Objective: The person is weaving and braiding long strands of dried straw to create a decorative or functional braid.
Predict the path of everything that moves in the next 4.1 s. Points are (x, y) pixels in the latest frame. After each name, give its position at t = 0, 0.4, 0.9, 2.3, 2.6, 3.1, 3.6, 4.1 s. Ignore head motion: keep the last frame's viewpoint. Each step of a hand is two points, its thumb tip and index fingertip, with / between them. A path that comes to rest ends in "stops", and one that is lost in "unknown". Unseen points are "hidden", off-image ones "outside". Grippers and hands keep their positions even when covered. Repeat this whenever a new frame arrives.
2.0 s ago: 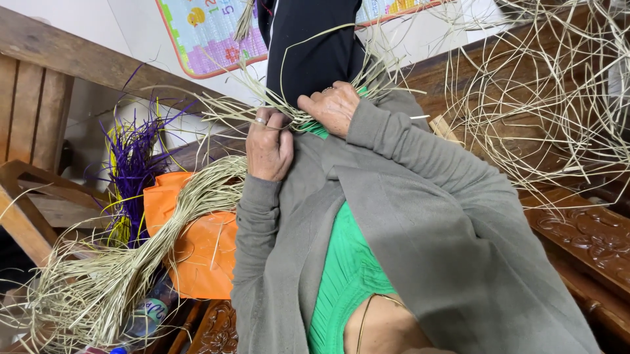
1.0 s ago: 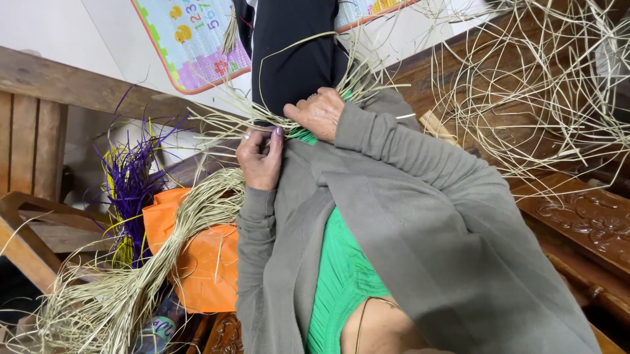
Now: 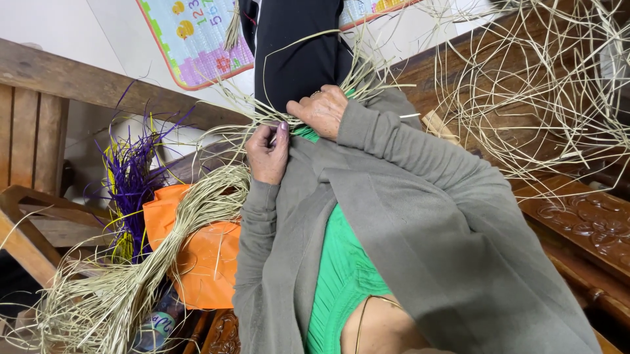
partly woven straw braid: (289, 121) (289, 121) (289, 121) (267, 135) (268, 137) (271, 137) (275, 138) (282, 125)
left hand: (283, 123)/(285, 128) (284, 124)/(286, 129) (283, 119)/(286, 126) (273, 133)/(272, 141) (269, 133)/(268, 136) (270, 132)/(269, 137) (269, 138)/(271, 139) (274, 124)/(274, 123)
right hand: (298, 113)/(298, 111) (299, 113)/(298, 112) (300, 114)/(298, 112) (275, 142)/(274, 141) (278, 144)/(277, 145) (280, 143)/(282, 146) (285, 153)/(295, 137) (307, 146)/(306, 132)

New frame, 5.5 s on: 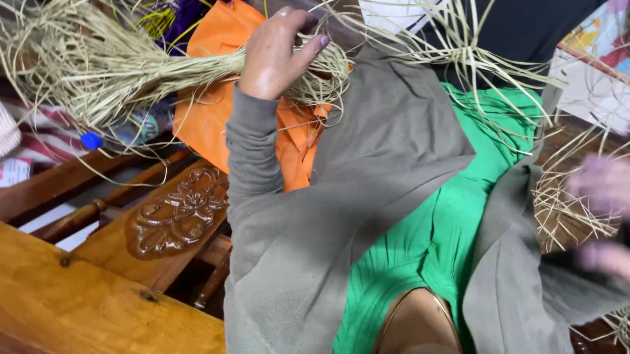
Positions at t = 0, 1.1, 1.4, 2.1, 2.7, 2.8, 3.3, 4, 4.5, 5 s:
left hand: (324, 39)/(314, 27) (460, 155)/(485, 157) (549, 136)/(564, 138) (384, 83)/(400, 57) (315, 42)/(325, 36) (315, 47)/(322, 43) (315, 62)/(312, 64) (314, 52)/(326, 52) (313, 48)/(318, 40) (301, 73)/(279, 82)
right hand: (580, 256)/(586, 196) (518, 190)/(496, 177) (613, 183)/(600, 186) (467, 320)/(409, 287) (432, 306)/(391, 258) (434, 305)/(393, 258) (443, 281)/(405, 241) (324, 82)/(329, 83) (330, 85)/(327, 94) (350, 46)/(348, 19)

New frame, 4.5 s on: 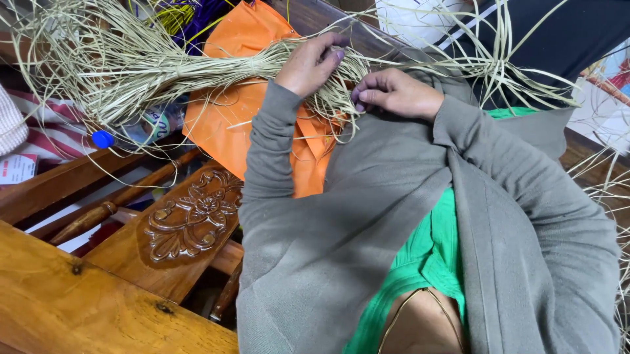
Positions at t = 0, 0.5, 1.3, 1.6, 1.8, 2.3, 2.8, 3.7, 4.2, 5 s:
left hand: (343, 55)/(348, 47) (325, 79)/(303, 87) (326, 94)/(308, 94) (325, 93)/(308, 93) (326, 85)/(302, 94) (327, 62)/(317, 63) (330, 80)/(334, 67) (337, 81)/(331, 78) (334, 53)/(329, 69) (299, 46)/(311, 53)
right hand: (359, 94)/(354, 102) (381, 56)/(381, 28) (362, 76)/(362, 74) (353, 81)/(359, 72) (351, 87)/(357, 79) (346, 92)/(343, 87) (347, 90)/(343, 86) (346, 91)/(345, 84) (353, 84)/(359, 80) (471, 87)/(469, 88)

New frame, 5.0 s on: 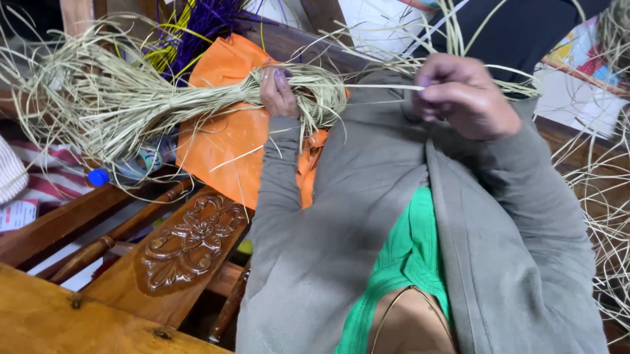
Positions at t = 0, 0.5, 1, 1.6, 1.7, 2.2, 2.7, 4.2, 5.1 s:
tied bundle of pale straw: (205, 99) (214, 99) (211, 97) (225, 107) stops
single long straw strand: (389, 87) (445, 109) (522, 139) (587, 139) (577, 139) (533, 148) (533, 133) (579, 123) (561, 126)
left hand: (276, 74)/(288, 78) (278, 71)/(287, 77) (315, 68)/(309, 57) (546, 161)/(553, 152) (543, 160)/(548, 154) (502, 112)/(504, 108) (419, 54)/(418, 53) (465, 131)/(462, 134) (457, 137)/(450, 139)

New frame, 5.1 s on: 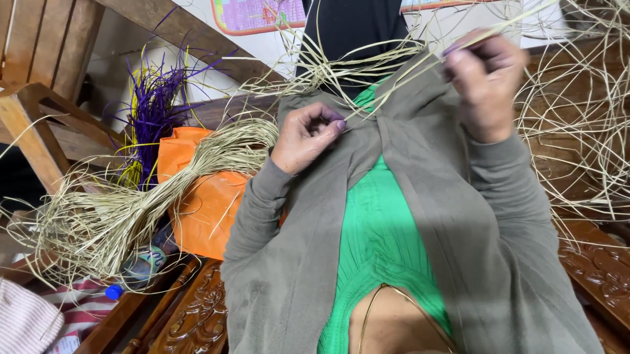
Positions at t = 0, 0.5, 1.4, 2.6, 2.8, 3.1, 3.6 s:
left hand: (343, 123)/(341, 126) (332, 115)/(328, 120) (377, 104)/(376, 104) (379, 119)/(371, 127) (373, 121)/(367, 130) (361, 120)/(357, 126) (356, 113)/(353, 118)
right hand: (453, 52)/(451, 59) (502, 26)/(505, 20) (382, 99)/(383, 95) (445, 45)/(455, 51) (454, 40)/(465, 47) (462, 33)/(456, 44) (428, 67)/(426, 56)

